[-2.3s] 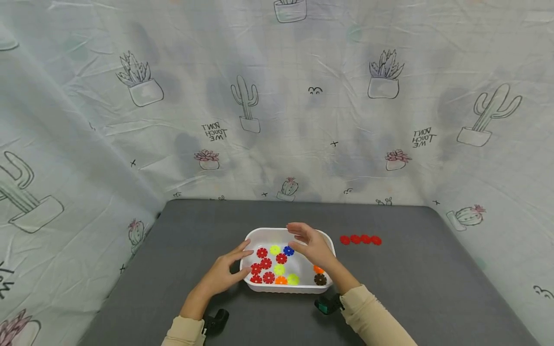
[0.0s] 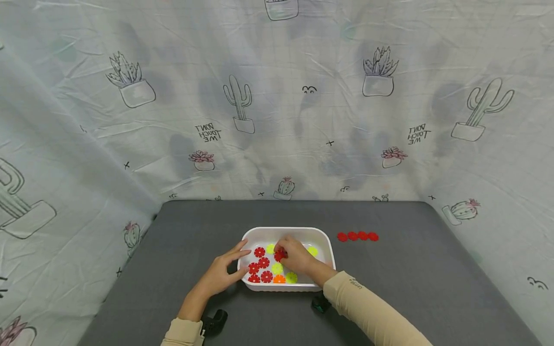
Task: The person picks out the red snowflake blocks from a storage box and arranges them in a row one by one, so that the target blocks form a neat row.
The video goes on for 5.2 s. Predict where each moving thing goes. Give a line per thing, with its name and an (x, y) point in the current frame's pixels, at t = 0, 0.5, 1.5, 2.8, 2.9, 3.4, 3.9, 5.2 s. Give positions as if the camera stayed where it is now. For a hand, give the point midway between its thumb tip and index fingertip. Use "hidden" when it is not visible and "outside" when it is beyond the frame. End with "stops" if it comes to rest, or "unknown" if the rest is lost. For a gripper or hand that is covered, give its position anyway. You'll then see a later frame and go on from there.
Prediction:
red snowflake block: (280, 255) (281, 250) (317, 237) (386, 237) stops
right hand: (274, 260) (275, 253) (315, 239) (385, 238) (385, 238) (386, 238) (379, 232) (280, 247)

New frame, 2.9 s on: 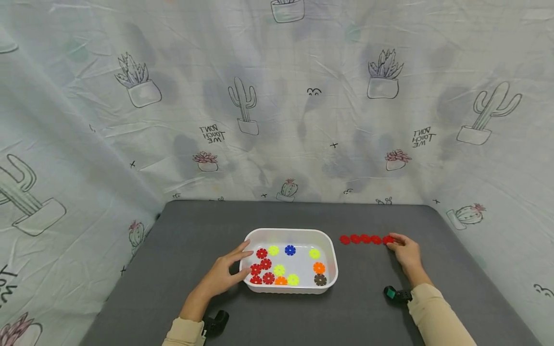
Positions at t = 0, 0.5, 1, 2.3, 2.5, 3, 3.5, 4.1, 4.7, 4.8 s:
right hand: (389, 241) (389, 241) (383, 236) (283, 249) (271, 257) (261, 278) (260, 281) (260, 282) (261, 276) (261, 274)

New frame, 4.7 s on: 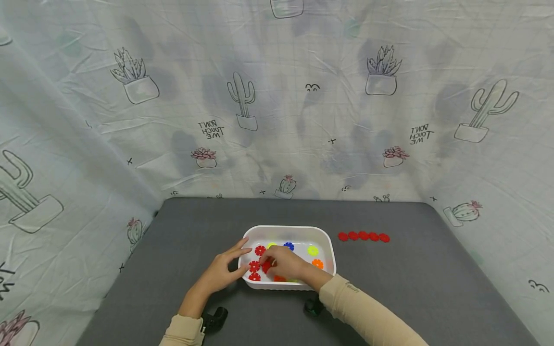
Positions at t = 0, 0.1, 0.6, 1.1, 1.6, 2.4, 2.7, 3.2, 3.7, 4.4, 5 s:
red snowflake block: (267, 266) (267, 265) (275, 254) (306, 243) (339, 236) (347, 247) stops
right hand: (260, 272) (260, 270) (272, 256) (304, 244) (340, 238) (346, 248) (345, 248) (347, 246) (343, 240) (317, 238) (273, 238)

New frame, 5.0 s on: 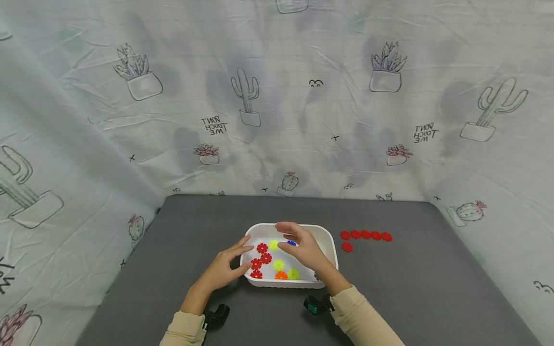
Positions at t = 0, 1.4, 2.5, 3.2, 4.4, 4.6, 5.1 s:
red snowflake block: (266, 259) (265, 255) (267, 252) (270, 243) (347, 230) (356, 233) (360, 239)
right hand: (275, 236) (260, 256) (260, 257) (266, 246) (347, 231) (355, 234) (358, 241)

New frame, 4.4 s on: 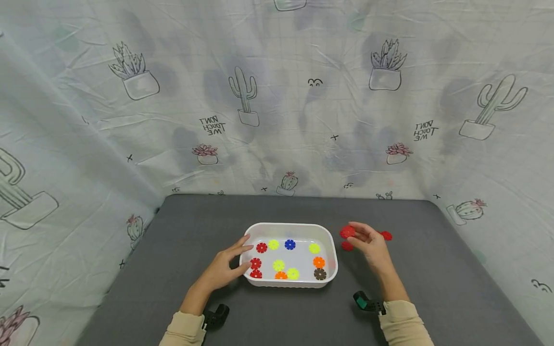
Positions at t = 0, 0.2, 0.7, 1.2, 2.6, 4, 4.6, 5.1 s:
red snowflake block: (348, 233) (357, 235) (361, 241) (359, 244) stops
right hand: (347, 233) (356, 235) (359, 241) (358, 244) (358, 241) (283, 226) (257, 236) (255, 241)

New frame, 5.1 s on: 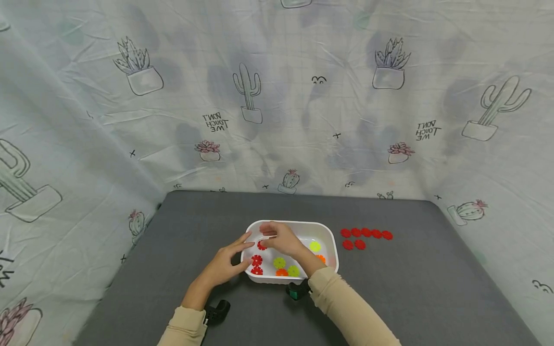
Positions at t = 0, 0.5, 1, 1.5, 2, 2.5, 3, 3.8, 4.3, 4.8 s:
red snowflake block: (261, 245) (261, 244) (262, 244) (261, 245) (263, 240) (286, 238) (329, 235) (369, 239) (373, 244) (372, 245)
right hand: (256, 237) (256, 242) (257, 246) (255, 249) (258, 242) (282, 239) (327, 236) (369, 238) (372, 243) (374, 244)

